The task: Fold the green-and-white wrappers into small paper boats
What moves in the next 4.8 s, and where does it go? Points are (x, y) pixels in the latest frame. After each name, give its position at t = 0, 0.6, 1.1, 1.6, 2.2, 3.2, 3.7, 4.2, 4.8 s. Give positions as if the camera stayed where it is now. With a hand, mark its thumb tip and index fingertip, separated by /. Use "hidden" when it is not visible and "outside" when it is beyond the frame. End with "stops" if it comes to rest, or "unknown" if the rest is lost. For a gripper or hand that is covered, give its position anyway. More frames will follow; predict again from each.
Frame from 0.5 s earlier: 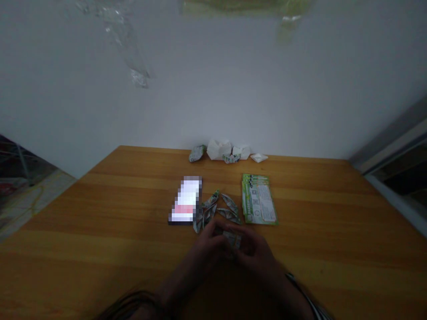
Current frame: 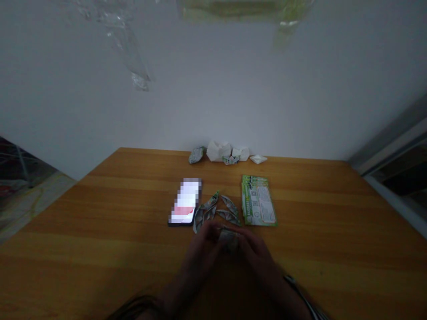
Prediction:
small folded green-and-white wrapper boat: (228, 240) (232, 242) (232, 242) (234, 246) (234, 246) (231, 240) (230, 240) (236, 255) (237, 257)
left hand: (224, 242)/(224, 234) (226, 237)/(228, 226) (227, 243)/(232, 232) (228, 250)/(232, 240) (229, 246)/(236, 243) (227, 238)/(223, 233) (224, 235)/(221, 229) (232, 244)/(229, 235) (234, 245)/(236, 259)
right hand: (234, 241)/(229, 231) (236, 237)/(233, 229) (239, 249)/(233, 232) (239, 243)/(240, 246) (239, 243)/(235, 243) (238, 236)/(238, 227) (241, 234)/(243, 248) (238, 239)/(244, 255) (237, 239)/(241, 253)

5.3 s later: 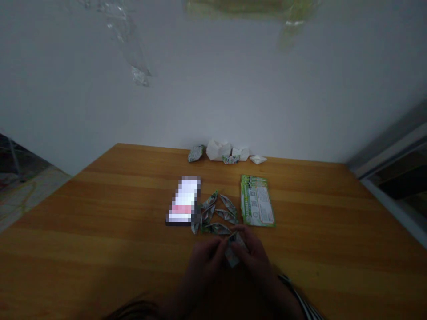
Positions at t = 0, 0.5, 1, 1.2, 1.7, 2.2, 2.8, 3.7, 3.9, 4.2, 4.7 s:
small folded green-and-white wrapper boat: (234, 251) (231, 233) (225, 245) (225, 258) (231, 243) (231, 237) (229, 251) (234, 241) (234, 242) (230, 245) (229, 241)
left hand: (227, 241)/(228, 256) (226, 247)/(233, 245) (221, 234)/(216, 222) (223, 237)/(219, 228) (219, 245)/(225, 245) (223, 247)/(227, 245) (229, 240)/(228, 246) (232, 250)/(242, 244) (232, 250)/(242, 247) (230, 256)/(235, 239) (229, 243)/(230, 231)
right hand: (232, 244)/(232, 233) (236, 241)/(232, 220) unknown

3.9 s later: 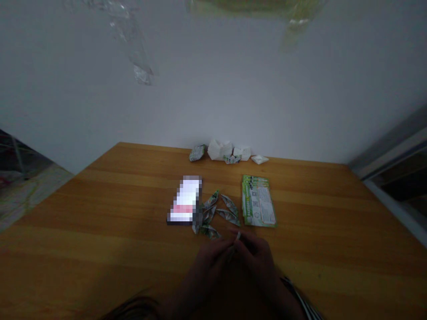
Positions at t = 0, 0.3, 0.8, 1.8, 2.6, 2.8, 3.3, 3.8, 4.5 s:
small folded green-and-white wrapper boat: (236, 242) (232, 245) (231, 241) (228, 252) (231, 243) (238, 246) (235, 250) (233, 249) (228, 246)
left hand: (233, 250)/(244, 248) (231, 256)/(236, 239) (230, 243)/(232, 231) (231, 251)/(232, 256) (219, 231)/(220, 244) (226, 241)/(229, 245) (233, 257)/(223, 263) (225, 249)/(232, 237) (220, 243)/(223, 243)
right hand: (234, 242)/(230, 232) (232, 252)/(227, 230) (241, 247)/(232, 245) (227, 252)/(232, 257) (246, 234)/(243, 245) (250, 237)/(245, 243) (252, 243)/(245, 247) (236, 245)/(238, 244) (232, 243)/(230, 234)

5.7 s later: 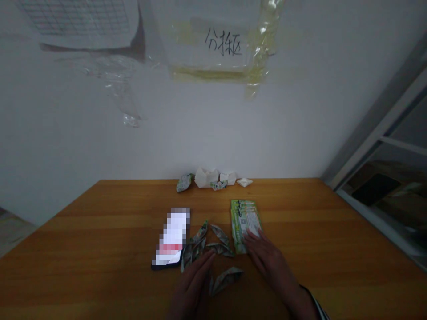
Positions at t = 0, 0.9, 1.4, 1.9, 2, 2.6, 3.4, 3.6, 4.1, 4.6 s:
green-and-white printed wrapper sheet: (248, 226) (209, 286) (213, 296) (214, 295) (214, 295) (213, 295) (209, 288) stops
left hand: (208, 275)/(215, 257) (208, 267)/(212, 257) (209, 270)/(219, 266) (215, 272)/(220, 267) (215, 271)/(219, 267) (212, 270)/(218, 272) (204, 267)/(209, 262) (202, 267)/(211, 256) (204, 267)/(212, 260) (200, 267)/(207, 252)
right hand: (252, 252)/(242, 242) (231, 295)/(229, 284) (232, 289)/(235, 304) (232, 290)/(236, 307) (232, 290)/(237, 308) (232, 288)/(236, 306) (229, 287)/(224, 298) (226, 290)/(222, 301) (230, 289)/(227, 308) (225, 289)/(222, 293)

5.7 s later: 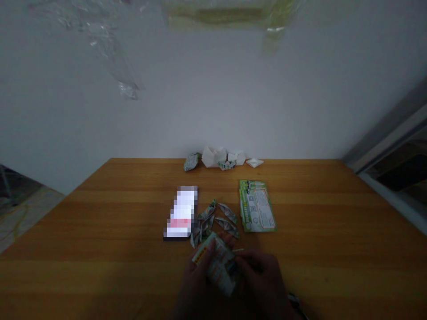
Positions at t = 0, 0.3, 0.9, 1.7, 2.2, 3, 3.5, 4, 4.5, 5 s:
green-and-white printed wrapper sheet: (219, 263) (222, 266) (226, 277) (230, 264) (229, 264) (234, 255) (226, 257) (232, 243) (233, 247) (232, 251)
left hand: (216, 241)/(221, 237) (219, 244)/(218, 238) (227, 251)/(224, 240) (221, 244)/(224, 252) (226, 249)/(231, 255) (238, 267)/(240, 265) (224, 247)/(229, 256) (226, 266)/(224, 244) (229, 256)/(228, 249) (225, 252)/(226, 247)
right hand: (235, 258)/(231, 259) (237, 259)/(230, 249) (233, 260)/(229, 258) (245, 254)/(240, 243) (244, 256)/(239, 245) (248, 248)/(245, 237) (245, 249)/(237, 237) (248, 252)/(247, 254) (243, 254)/(249, 266) (241, 255)/(249, 269)

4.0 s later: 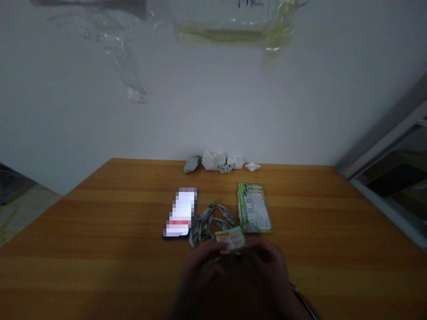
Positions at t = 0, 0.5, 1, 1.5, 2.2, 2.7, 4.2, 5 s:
green-and-white printed wrapper sheet: (230, 241) (231, 246) (230, 249) (237, 280) (234, 276) (234, 269) (226, 262) (228, 284)
left hand: (224, 262)/(222, 242) (227, 253)/(226, 247) (224, 250)/(224, 246) (235, 269)/(234, 256) (232, 256)/(233, 268) (232, 254)/(235, 263) (224, 247)/(225, 253) (231, 265)/(236, 279)
right hand: (245, 251)/(244, 252) (240, 252)/(246, 264) (238, 253)/(245, 267) (235, 264)/(232, 269) (236, 256)/(236, 274) (239, 250)/(235, 266) (245, 252)/(228, 244) (232, 281)/(228, 262)

